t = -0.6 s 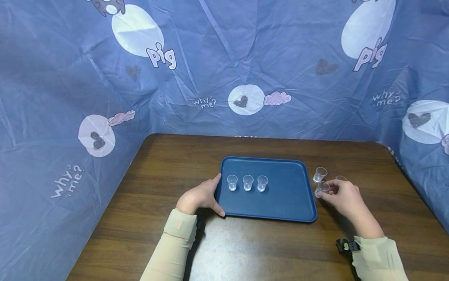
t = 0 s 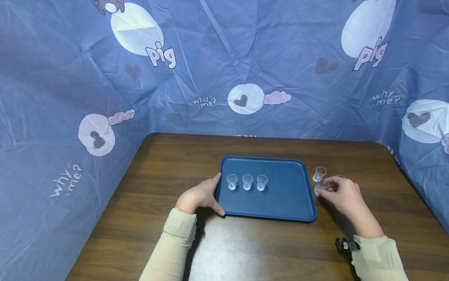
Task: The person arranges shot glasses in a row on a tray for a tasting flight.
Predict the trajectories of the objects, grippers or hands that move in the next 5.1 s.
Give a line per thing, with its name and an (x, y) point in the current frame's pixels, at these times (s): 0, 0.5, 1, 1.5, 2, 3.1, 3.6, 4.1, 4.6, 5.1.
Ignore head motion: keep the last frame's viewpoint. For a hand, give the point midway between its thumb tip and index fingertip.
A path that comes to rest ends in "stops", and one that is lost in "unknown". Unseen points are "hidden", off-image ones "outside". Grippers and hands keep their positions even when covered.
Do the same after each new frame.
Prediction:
clear shot glass: (321, 188) (309, 184) (291, 184) (279, 184) stops
right hand: (313, 185) (302, 183) (285, 182) (274, 183) (271, 182) (271, 183) (280, 180) (295, 177) (307, 175) (319, 174)

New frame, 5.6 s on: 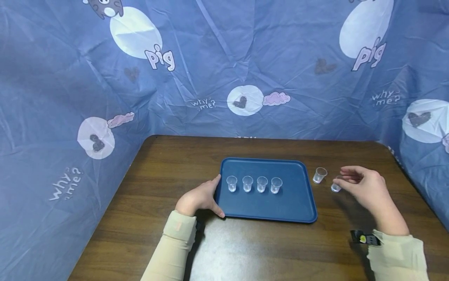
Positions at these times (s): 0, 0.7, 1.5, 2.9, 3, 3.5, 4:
clear shot glass: (338, 184) (338, 184) (339, 184) (337, 182) (335, 182) (326, 181) (311, 182)
right hand: (329, 173) (335, 178) (331, 183) (327, 181) (326, 180) (317, 181) (302, 182)

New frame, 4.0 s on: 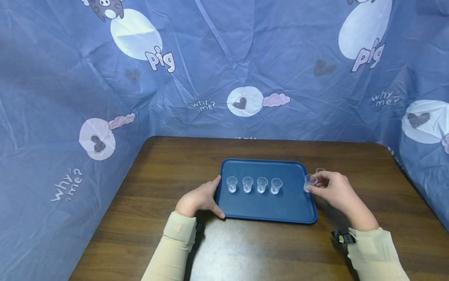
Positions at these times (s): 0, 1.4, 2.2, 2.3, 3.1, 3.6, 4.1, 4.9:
clear shot glass: (310, 183) (290, 187) stops
right hand: (302, 182) (283, 186) (283, 185) (284, 185) (302, 175) (310, 170) (315, 169) (314, 173)

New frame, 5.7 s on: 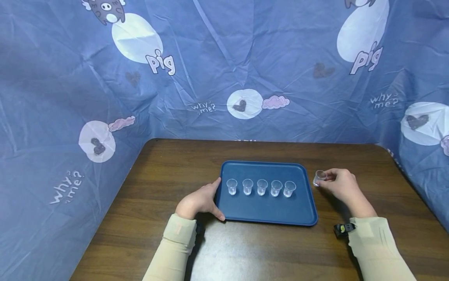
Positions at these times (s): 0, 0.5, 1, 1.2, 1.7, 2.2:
clear shot glass: (319, 178) (319, 178) (311, 181) (307, 184) (303, 189) hidden
right hand: (312, 177) (313, 178) (304, 180) (301, 183) (297, 187) unknown

